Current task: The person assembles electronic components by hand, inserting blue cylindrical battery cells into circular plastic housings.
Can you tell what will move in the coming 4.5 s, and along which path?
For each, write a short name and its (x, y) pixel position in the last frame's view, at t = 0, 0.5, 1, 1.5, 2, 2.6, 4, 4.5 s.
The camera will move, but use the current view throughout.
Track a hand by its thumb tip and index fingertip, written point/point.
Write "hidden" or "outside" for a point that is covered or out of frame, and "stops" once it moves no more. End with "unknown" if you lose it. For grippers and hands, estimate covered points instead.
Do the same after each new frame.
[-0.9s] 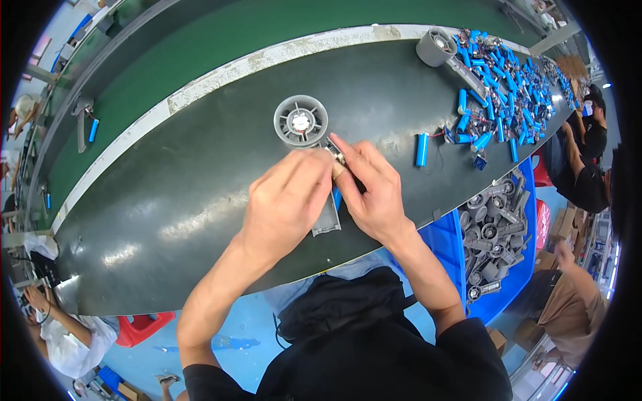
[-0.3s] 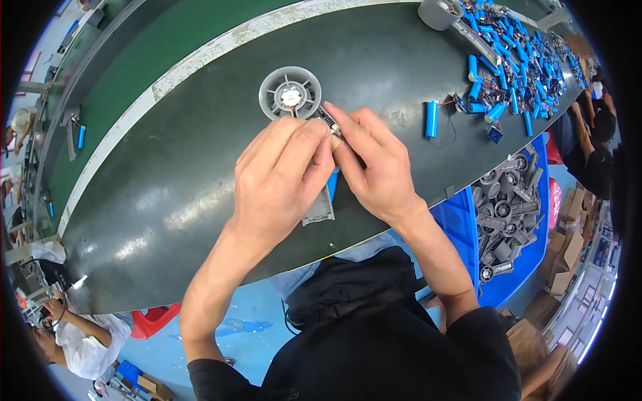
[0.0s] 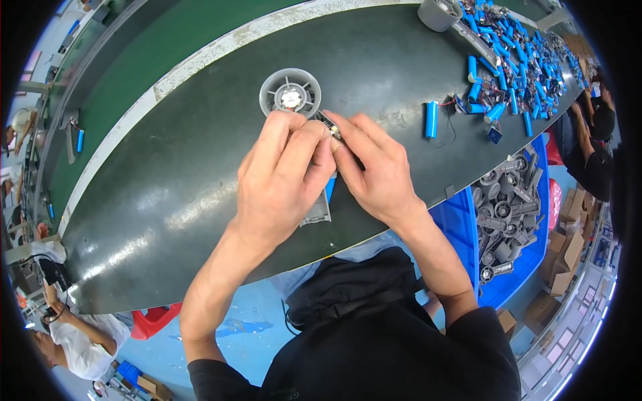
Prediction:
gray plastic fan housing: (298, 116) (302, 113) (315, 110) (325, 108) (342, 99) (350, 82) (161, 12) (161, 12)
blue battery with wired circuit board: (330, 186) (335, 184) (337, 184) (334, 181) (336, 172) (346, 160) (191, 12) (191, 12)
gray plastic fan housing: (455, 24) (455, 24) (455, 24) (455, 24) (455, 24) (455, 24) (460, 47) (364, 80)
left hand: (322, 143)/(321, 131) (324, 143)/(326, 128) (319, 144)/(326, 128) (316, 142)/(323, 126) (316, 128)/(325, 118) (327, 124)/(333, 111) outside/(273, 4) (353, 74)/(328, 33)
right hand: (336, 146)/(326, 113) (339, 145)/(327, 114) (334, 144)/(325, 119) (331, 143)/(324, 117) (329, 139)/(325, 113) (334, 135)/(332, 105) (456, 58)/(471, 50) (426, 93)/(432, 69)

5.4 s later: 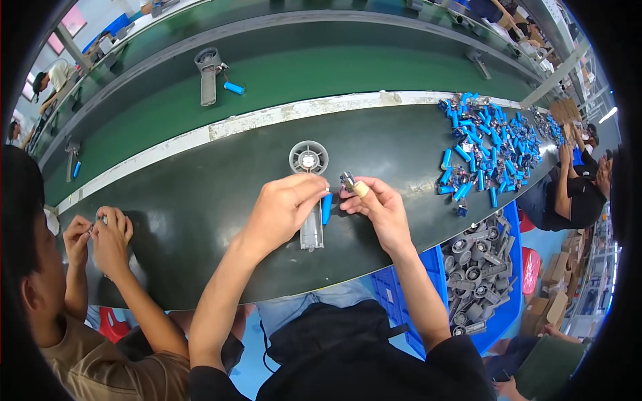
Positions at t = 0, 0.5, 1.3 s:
gray plastic fan housing: (310, 180) (312, 184) (323, 185)
blue battery with wired circuit board: (328, 206) (338, 227) (338, 227)
right hand: (360, 184)/(346, 181) (339, 203)/(330, 191) (341, 202)/(339, 179)

